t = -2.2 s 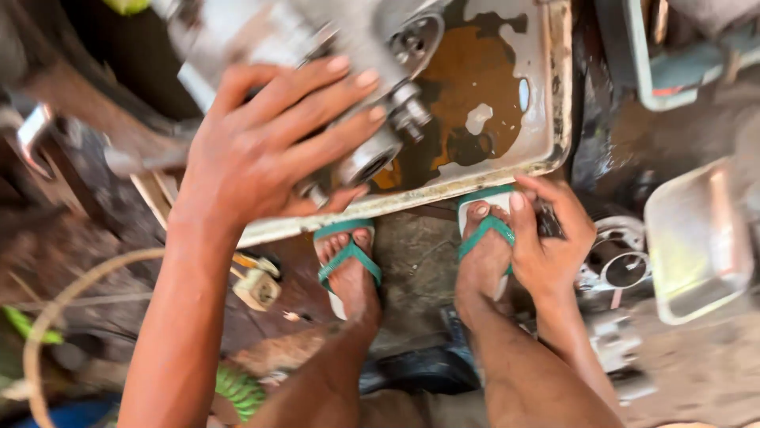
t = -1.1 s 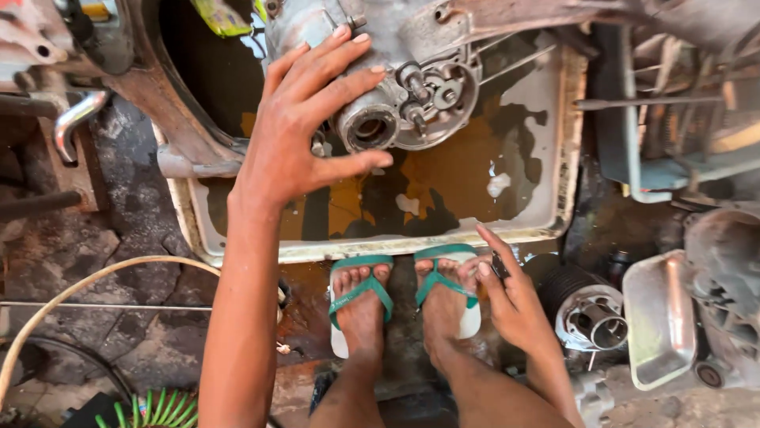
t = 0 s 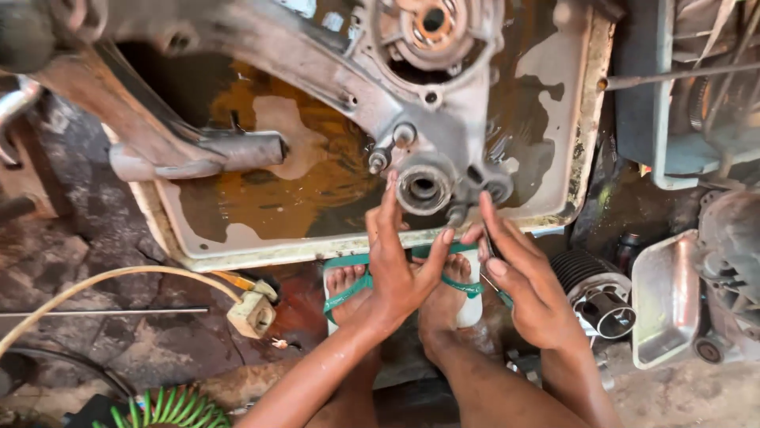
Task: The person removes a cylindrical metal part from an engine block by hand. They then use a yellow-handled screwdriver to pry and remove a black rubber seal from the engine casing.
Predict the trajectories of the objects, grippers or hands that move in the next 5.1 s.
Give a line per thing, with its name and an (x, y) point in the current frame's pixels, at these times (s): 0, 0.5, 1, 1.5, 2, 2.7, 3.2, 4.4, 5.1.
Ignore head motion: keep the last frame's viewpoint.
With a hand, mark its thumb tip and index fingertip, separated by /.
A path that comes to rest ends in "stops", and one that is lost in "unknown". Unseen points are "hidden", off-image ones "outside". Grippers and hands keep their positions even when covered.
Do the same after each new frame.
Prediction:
silver metal engine casing: (413, 101) (393, 84) (389, 90) (390, 81) (394, 83) (390, 83) (389, 81) (375, 89) (374, 86)
yellow-handled scraper: (496, 252) (497, 242) (478, 218) (472, 224) (465, 222) (466, 220) (457, 157) (448, 152) (450, 153)
left hand: (446, 231)/(390, 184) (444, 185)/(420, 128) (442, 180)/(428, 134) (447, 181)/(429, 134) (449, 183)/(432, 134) (449, 180)/(429, 133) (451, 181)/(429, 128) (439, 189)/(408, 132) (437, 193)/(408, 130)
right hand: (491, 259)/(484, 197) (476, 217)/(488, 206) (462, 174)/(474, 195) (457, 176)/(470, 198) (460, 169)/(469, 198) (464, 170)/(467, 188) (453, 158)/(463, 167) (449, 172)/(463, 175) (450, 169)/(469, 176)

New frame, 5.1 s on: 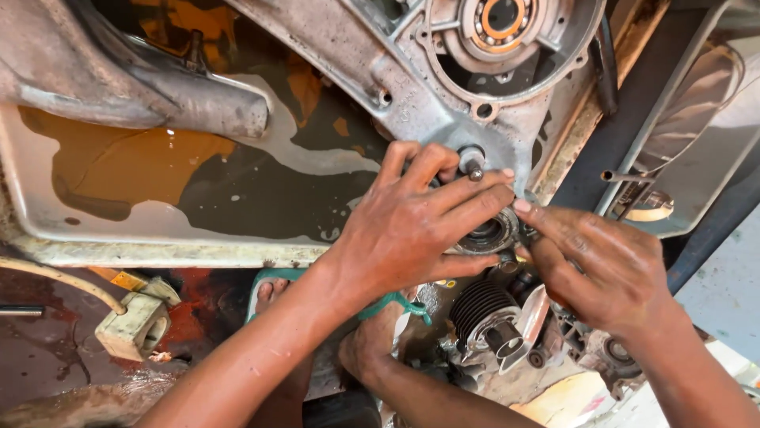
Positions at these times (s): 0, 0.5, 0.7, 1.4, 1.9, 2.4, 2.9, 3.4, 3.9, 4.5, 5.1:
silver metal engine casing: (465, 117) (468, 117) (468, 119) (473, 138) (498, 145) (542, 159) (551, 174) (551, 182) (551, 179) (535, 146) (503, 163)
yellow-handled scraper: (528, 226) (524, 222) (525, 218) (518, 204) (587, 218) (526, 273) (468, 278) (494, 288) (463, 284) (475, 276) (527, 337)
left hand: (496, 260)/(506, 192) (503, 256)/(509, 182) (499, 262)/(510, 180) (469, 254)/(471, 203) (504, 235)/(491, 211) (518, 212)/(510, 205) (502, 207)/(514, 208) (498, 213)/(506, 211) (489, 262)/(504, 207) (496, 259)/(511, 187) (486, 251)/(492, 184)
right hand: (525, 243)/(544, 258) (515, 235)/(540, 259) (534, 222)/(546, 246) (505, 211)/(526, 213) (592, 211)/(590, 222) (522, 259)/(514, 258) (462, 265)/(459, 267) (489, 277)/(485, 275) (456, 278)/(458, 267) (485, 252)/(475, 248) (515, 333)/(534, 304)

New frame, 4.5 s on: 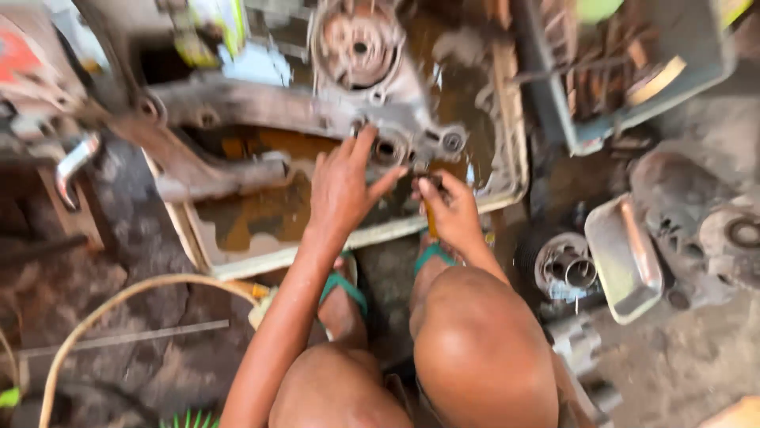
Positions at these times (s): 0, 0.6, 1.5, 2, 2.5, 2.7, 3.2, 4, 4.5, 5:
silver metal engine casing: (363, 101) (366, 120) (368, 109) (366, 105) (373, 101) (366, 102) (361, 108) (358, 104) (361, 102) (360, 93)
yellow-handled scraper: (429, 202) (501, 231) (454, 234) (457, 203) (465, 159) (458, 153) (468, 176) (450, 159) (451, 164) (437, 172)
left hand: (402, 174)/(374, 128) (409, 177)/(377, 135) (399, 174)/(375, 132) (382, 190)/(363, 162) (396, 189)/(410, 121) (394, 196)/(401, 127) (394, 193)/(385, 129) (386, 182)/(373, 120) (381, 183)/(375, 122) (406, 158)/(372, 119)
right hand: (423, 182)/(417, 183) (487, 232)/(488, 202) (445, 240)/(442, 205) (454, 223)/(456, 184) (475, 168)/(467, 147) (470, 158)/(460, 142) (474, 180)/(469, 161) (450, 164)/(448, 148) (447, 177)/(450, 147) (438, 184)/(439, 156)

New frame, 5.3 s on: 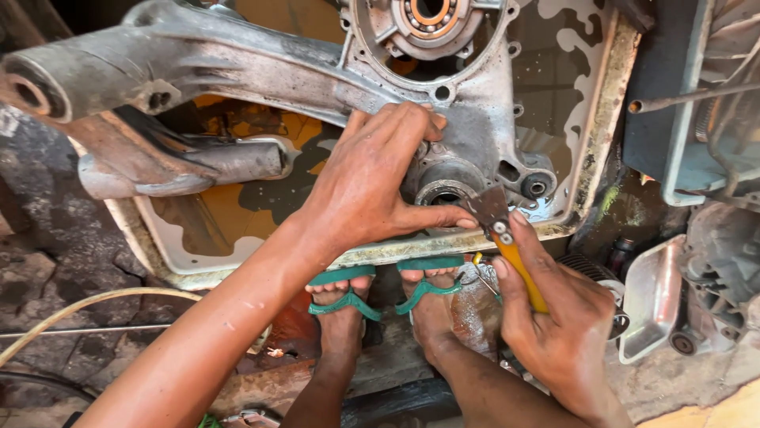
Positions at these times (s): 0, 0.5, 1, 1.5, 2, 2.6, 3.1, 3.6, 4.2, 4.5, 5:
yellow-handled scraper: (508, 245) (511, 250) (502, 252) (503, 242) (500, 224) (538, 208) (501, 265) (474, 267) (467, 268) (461, 239) (468, 247)
left hand: (473, 230)/(433, 145) (469, 229)/(432, 145) (466, 229)/(431, 146) (473, 212)/(437, 134) (454, 205)/(436, 138) (426, 176)/(429, 139) (444, 270)/(424, 125) (442, 260)/(423, 130) (426, 258)/(400, 117) (426, 224)/(429, 123) (427, 225)/(424, 116)
right hand: (502, 261)/(515, 224) (509, 268)/(518, 224) (499, 272)/(511, 230) (498, 261)/(508, 212) (502, 247)/(488, 192) (540, 232)/(549, 174) (515, 276)/(513, 255) (488, 278)/(485, 253) (478, 278)/(474, 253) (471, 246)/(472, 231) (477, 252)/(484, 246)

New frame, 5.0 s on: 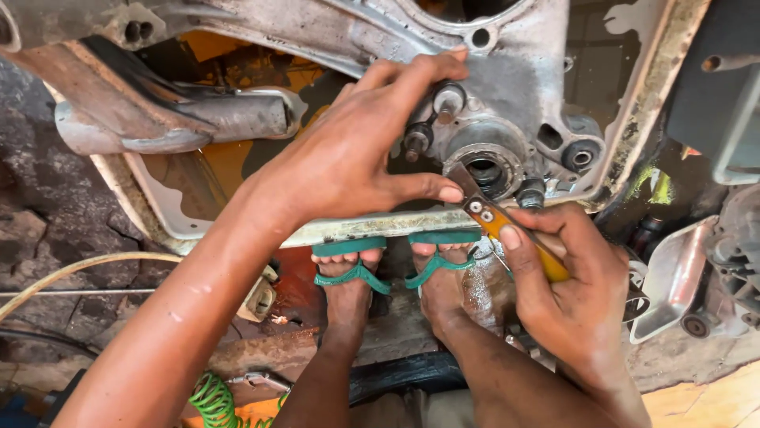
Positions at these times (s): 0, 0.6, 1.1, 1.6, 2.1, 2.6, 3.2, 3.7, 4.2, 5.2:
silver metal engine casing: (457, 45) (470, 41) (477, 41) (475, 46) (484, 43) (476, 40) stops
yellow-handled scraper: (499, 225) (506, 230) (506, 227) (502, 223) (500, 226) (503, 233) (492, 234) (488, 231) stops
left hand: (457, 200)/(464, 67) (463, 207)/(467, 79) (471, 209)/(469, 76) (472, 194)/(471, 79) (472, 195)/(473, 77) (470, 211)/(471, 76) (469, 194)/(470, 75) (468, 197)/(472, 75) (469, 189)/(470, 72) (470, 186)/(468, 73)
right hand: (510, 232)/(517, 225) (517, 239)/(528, 236) (516, 232)/(523, 228) (515, 225)/(521, 223) (514, 232)/(519, 225) (519, 233)/(521, 233) (517, 235)/(523, 240) (510, 235)/(505, 232) (513, 235)/(514, 241) (509, 235)/(510, 236)

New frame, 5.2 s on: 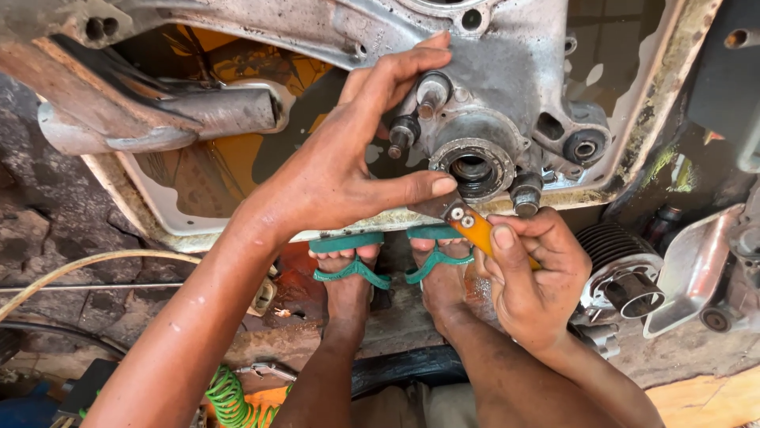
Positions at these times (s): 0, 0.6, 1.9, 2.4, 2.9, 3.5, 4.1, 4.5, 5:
silver metal engine casing: (449, 29) (453, 27) (456, 35) (455, 41) (453, 44) (451, 45) (431, 54) (421, 55) (412, 55)
yellow-handled scraper: (475, 228) (473, 226) (555, 206) (553, 208) (549, 241) (544, 242) (528, 203) (552, 189) (547, 188)
left hand: (452, 186)/(448, 64) (451, 181)/(450, 63) (448, 139)/(449, 103) (452, 158)/(447, 140) (450, 162)/(447, 140) (451, 162)/(446, 133) (436, 147)/(436, 139) (431, 138)/(430, 137) (420, 141)/(424, 138)
right hand: (502, 234)/(504, 235) (498, 231)/(497, 233) (559, 242)/(576, 208) (550, 242)/(576, 211) (530, 250)/(552, 225) (529, 250)/(547, 229) (550, 203)/(532, 171) (540, 187)/(509, 169) (540, 194)/(504, 165)

